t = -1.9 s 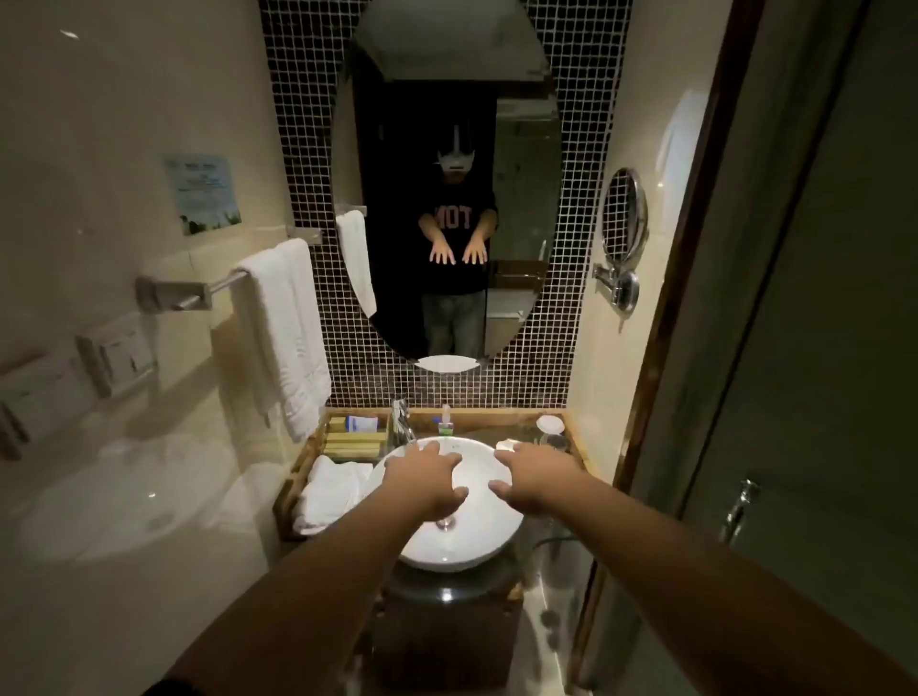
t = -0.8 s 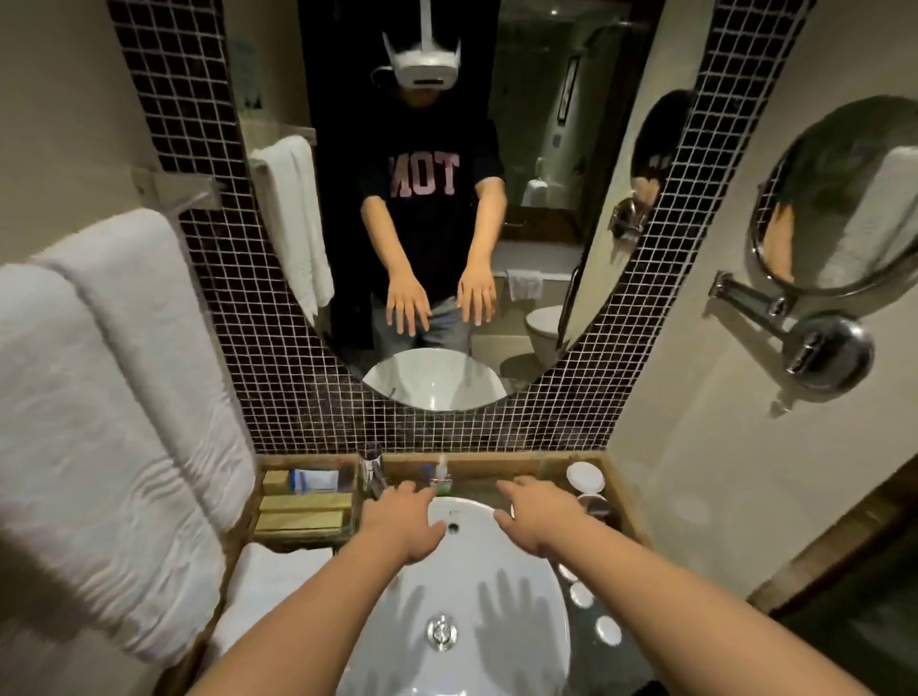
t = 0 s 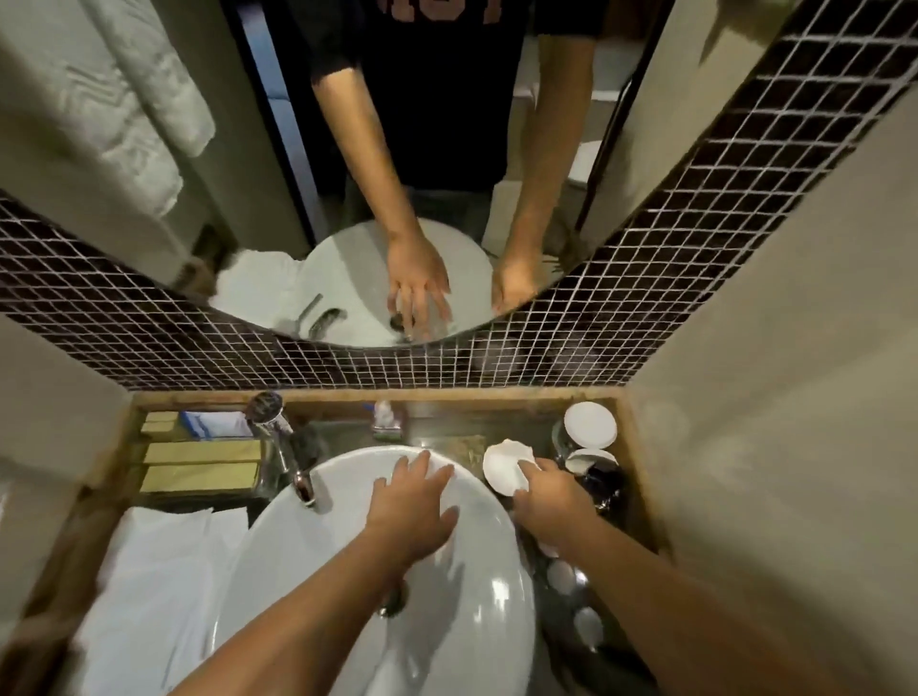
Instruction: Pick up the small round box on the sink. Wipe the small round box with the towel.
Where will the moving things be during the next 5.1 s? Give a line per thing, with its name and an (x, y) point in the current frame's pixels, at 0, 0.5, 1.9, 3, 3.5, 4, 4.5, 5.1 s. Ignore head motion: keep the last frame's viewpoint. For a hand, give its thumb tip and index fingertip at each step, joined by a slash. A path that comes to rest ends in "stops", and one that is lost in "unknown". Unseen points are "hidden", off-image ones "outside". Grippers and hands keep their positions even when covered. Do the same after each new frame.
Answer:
white shell-shaped soap dish: (506, 466) (502, 465) (379, 541) (262, 577) (261, 588) (276, 555) (244, 556) (278, 556)
white hand towel: (161, 600) (161, 600) (161, 600) (161, 600) (176, 592) (199, 580) (186, 583) (222, 587)
left hand: (461, 504)/(449, 460) (472, 502)/(469, 461) (333, 564)/(334, 517) (199, 582)/(178, 546) (219, 566)/(189, 522) (217, 611)/(196, 554) (198, 595)/(209, 565) (248, 637)/(260, 599)
right hand: (518, 490)/(523, 467) (507, 498)/(508, 441) (379, 593)/(374, 489) (215, 627)/(284, 543) (288, 553)/(273, 554) (285, 567)/(285, 558) (247, 579)/(257, 566) (285, 566)/(287, 569)

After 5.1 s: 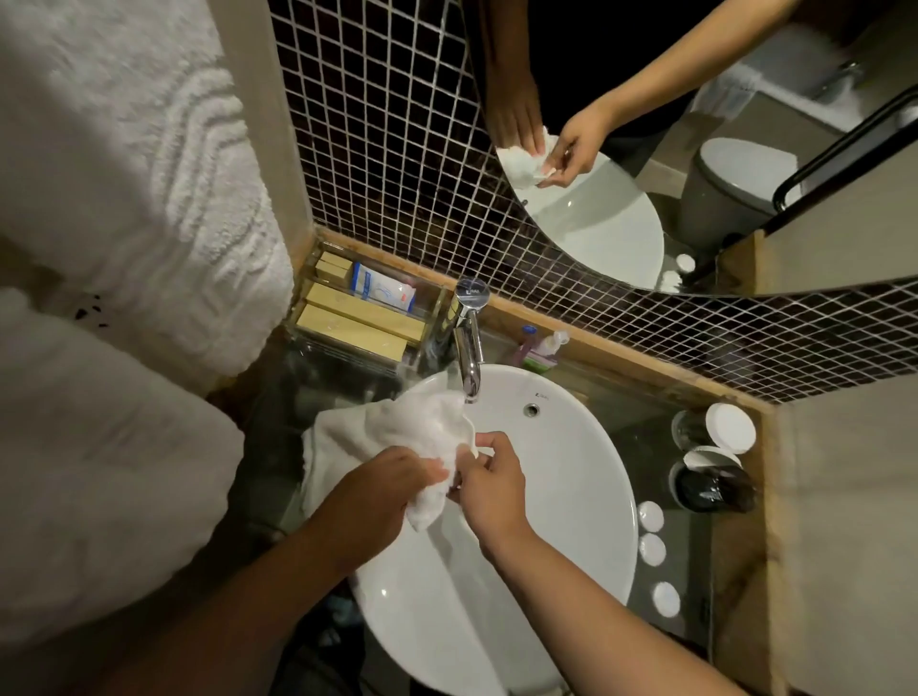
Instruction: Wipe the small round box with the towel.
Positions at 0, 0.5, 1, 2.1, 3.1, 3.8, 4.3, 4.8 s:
white shell-shaped soap dish: (462, 438) hidden hidden hidden (467, 447) (496, 434) (501, 432) (476, 454)
white hand towel: (394, 445) (389, 426) (397, 418) (385, 447) (416, 456) (399, 476) (302, 416) (322, 398)
left hand: (420, 497)/(445, 470) (409, 454)/(426, 438) (422, 474)/(440, 440) (378, 518)/(409, 483) (403, 469)/(453, 443) (389, 577)/(411, 489) (347, 425)/(338, 368) (323, 509)/(317, 441)
right hand: (465, 449)/(466, 453) (456, 457)/(456, 444) (456, 459)/(459, 443) (453, 476)/(451, 465) (483, 451)/(472, 466) (531, 430)/(520, 419) (525, 432)/(525, 426) (500, 446)/(509, 449)

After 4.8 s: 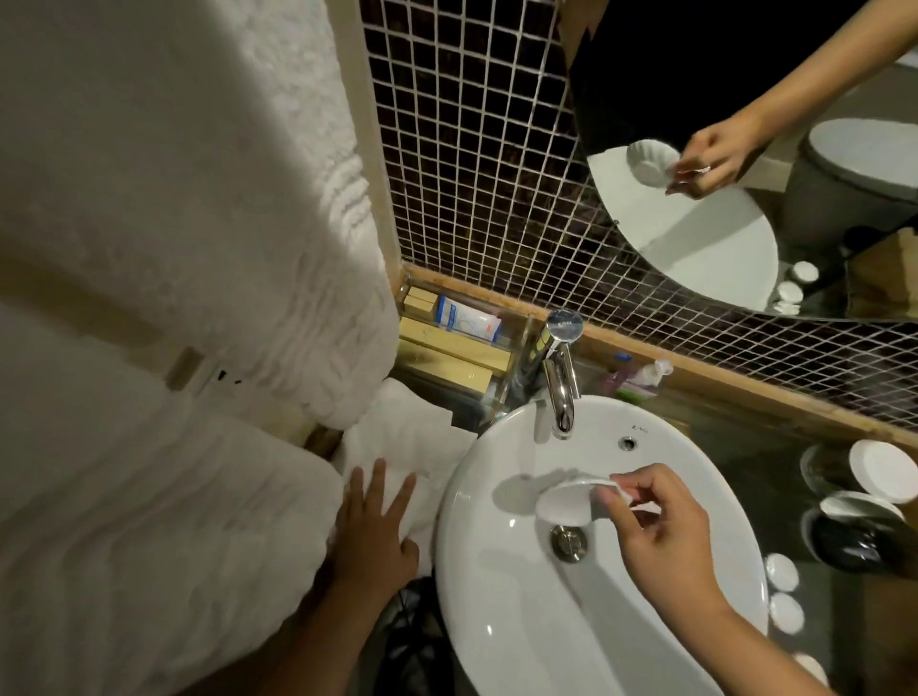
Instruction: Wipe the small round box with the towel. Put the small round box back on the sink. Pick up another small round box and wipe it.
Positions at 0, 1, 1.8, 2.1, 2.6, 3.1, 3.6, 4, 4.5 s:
white shell-shaped soap dish: (577, 501) (733, 475) (730, 456) (718, 456) (725, 452) stops
small round white box: (782, 573) (782, 573) (782, 573) (785, 574) (791, 577) (798, 580) (785, 531) (775, 493) (744, 461)
small round white box: (786, 613) (786, 613) (786, 613) (786, 613) (794, 615) (802, 617) (784, 614) (791, 561) (783, 514)
left hand: (415, 543)/(409, 474) (781, 450)/(783, 444) (737, 438)/(742, 428) (729, 436)/(733, 429) (743, 443)/(735, 420) (816, 600)/(822, 569) (790, 587)/(798, 574) (800, 519)/(790, 483) (763, 475)/(760, 452)
right hand: (603, 492)/(616, 498) (767, 448)/(767, 437) unknown

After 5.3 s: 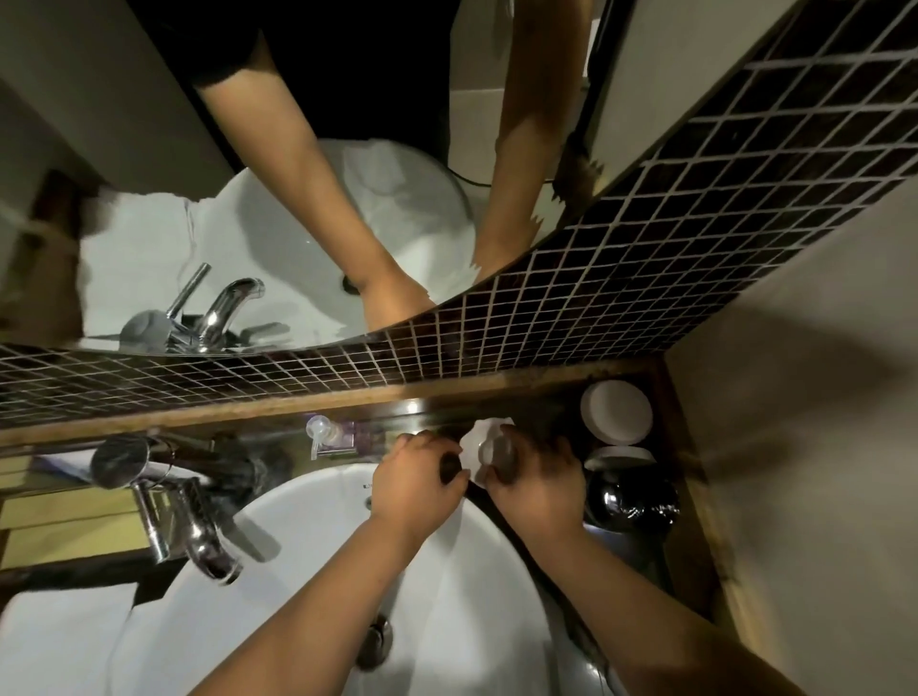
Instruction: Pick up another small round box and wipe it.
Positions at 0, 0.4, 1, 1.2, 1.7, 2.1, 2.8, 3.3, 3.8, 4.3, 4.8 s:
small round white box: hidden hidden hidden (626, 676) (593, 635) (507, 460) (486, 455) stops
left hand: (465, 469)/(460, 449) (471, 472)/(464, 454) (580, 597)/(576, 531) (615, 660)/(620, 591) (573, 606)/(569, 570) (453, 493)/(446, 462) (470, 472)/(472, 447) (480, 475)/(486, 438) (483, 481)/(490, 455) (484, 475)/(491, 447) (482, 479)/(478, 434)
right hand: (494, 474)/(508, 444) (489, 472)/(502, 446) (576, 613)/(589, 567) (612, 665)/(638, 611) (594, 661)/(600, 602) (515, 487)/(510, 440) (496, 474)/(497, 431) (514, 502)/(511, 451) (518, 510)/(515, 469) (499, 478)/(502, 441) (495, 490)/(504, 434)

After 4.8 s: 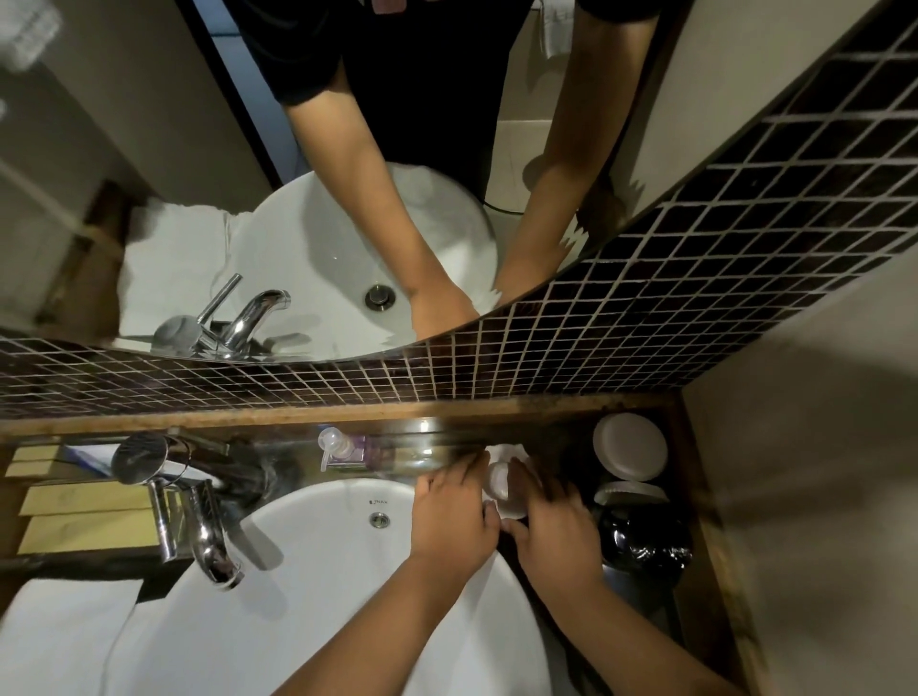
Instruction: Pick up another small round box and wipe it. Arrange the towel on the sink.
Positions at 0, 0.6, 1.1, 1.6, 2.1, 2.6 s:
white hand towel: (72, 639) (72, 639) (72, 639) outside outside outside
left hand: (489, 504)/(488, 458) (332, 610)/(317, 544) outside outside outside outside
right hand: (501, 517)/(513, 460) (343, 633)/(379, 536) outside/(39, 672) (74, 690)/(72, 658) (82, 666)/(81, 651) outside/(84, 681)

